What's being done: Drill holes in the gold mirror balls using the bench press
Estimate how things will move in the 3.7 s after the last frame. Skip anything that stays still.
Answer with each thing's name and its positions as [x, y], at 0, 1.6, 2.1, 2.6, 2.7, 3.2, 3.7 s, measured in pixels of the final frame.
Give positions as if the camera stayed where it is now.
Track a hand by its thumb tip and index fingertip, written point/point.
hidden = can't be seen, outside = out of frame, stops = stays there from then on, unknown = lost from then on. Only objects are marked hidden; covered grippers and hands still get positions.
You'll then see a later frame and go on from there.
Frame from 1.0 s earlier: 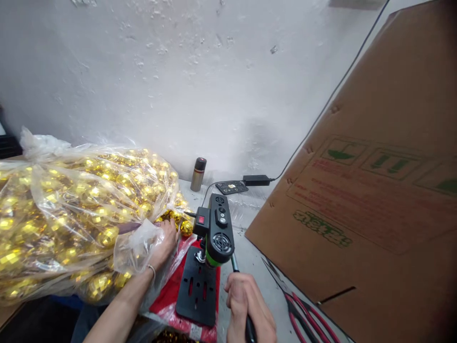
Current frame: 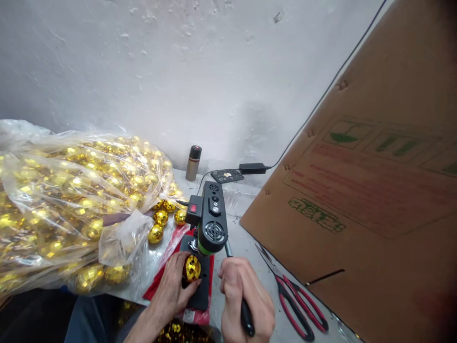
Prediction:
gold mirror ball: [192, 268] [193, 267] [191, 273] [182, 312] [170, 330] hidden hidden
gold mirror ball: [156, 233] [156, 233] [156, 233] [156, 233] [156, 233] [169, 240] [193, 266]
drill press lever with black grip: [239, 289] [226, 291] [218, 294] [234, 289] [231, 290] [234, 292] [238, 288]
left hand: [193, 277]/[191, 258] [201, 281]/[197, 259] [199, 280]/[198, 258] [188, 295]/[181, 256] [166, 250]/[166, 237] [175, 240]/[171, 231] [196, 276]/[194, 254]
right hand: [228, 270]/[217, 288] [223, 291]/[206, 306] [215, 293]/[201, 304] [229, 266]/[214, 287] [227, 273]/[211, 295] [224, 275]/[215, 295] [229, 270]/[217, 288]

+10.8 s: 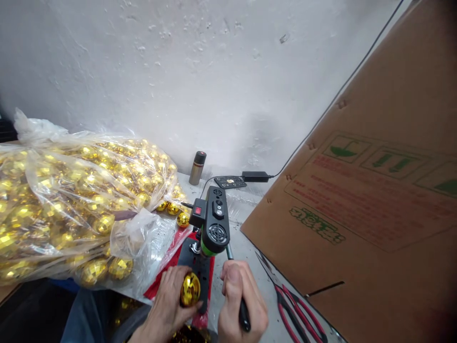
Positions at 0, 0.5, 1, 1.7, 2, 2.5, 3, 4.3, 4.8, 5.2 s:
gold mirror ball: [184, 219] [184, 219] [186, 236] [190, 267] [192, 269] [195, 268] [195, 269] [194, 271] hidden hidden
drill press lever with black grip: [237, 288] [234, 288] [234, 290] [236, 289] [236, 290] [228, 291] [227, 292] [236, 285] stops
left hand: [193, 301]/[191, 275] [181, 218]/[180, 217] unknown
right hand: [232, 269]/[218, 285] [230, 273]/[216, 293] [229, 274]/[216, 294] [229, 273]/[217, 289] [228, 274]/[217, 290] [225, 285]/[211, 304] [223, 289]/[208, 304] [230, 276]/[213, 294] unknown

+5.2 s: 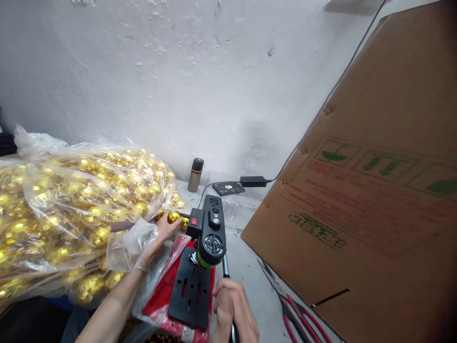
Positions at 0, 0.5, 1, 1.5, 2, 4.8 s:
gold mirror ball: [174, 217] [183, 275] [191, 278] [195, 283] [195, 283] hidden
left hand: [181, 219]/[177, 215] [188, 277]/[182, 260] [195, 288]/[194, 265] [198, 295]/[197, 276] [198, 296]/[198, 276] unknown

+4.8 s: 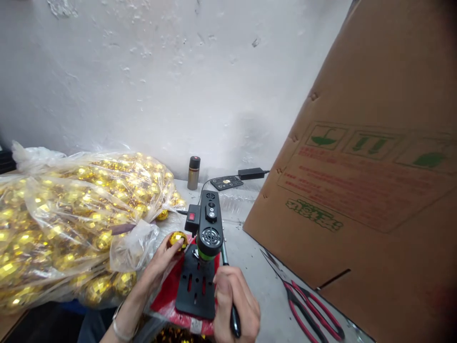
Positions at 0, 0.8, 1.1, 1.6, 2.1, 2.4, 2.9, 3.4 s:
right hand: [224, 278]/[212, 296] [223, 282]/[212, 299] [223, 281]/[213, 298] [224, 278]/[214, 296] [222, 282]/[213, 301] [224, 290]/[210, 307] stops

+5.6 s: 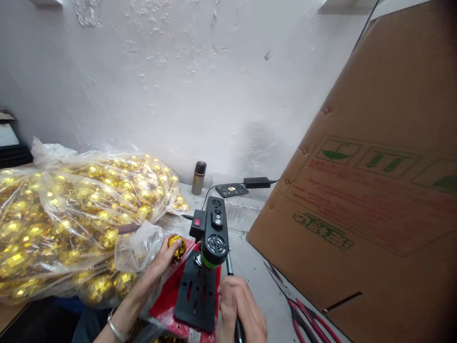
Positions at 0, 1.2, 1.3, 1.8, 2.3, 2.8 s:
gold mirror ball: [176, 247] [199, 284] stops
left hand: [180, 236]/[178, 239] [206, 297]/[202, 274] [207, 300]/[203, 275] stops
right hand: [227, 284]/[217, 308] [229, 291]/[217, 310] [228, 291]/[215, 313] [228, 299]/[212, 321] [223, 303]/[211, 318] [225, 303]/[211, 319]

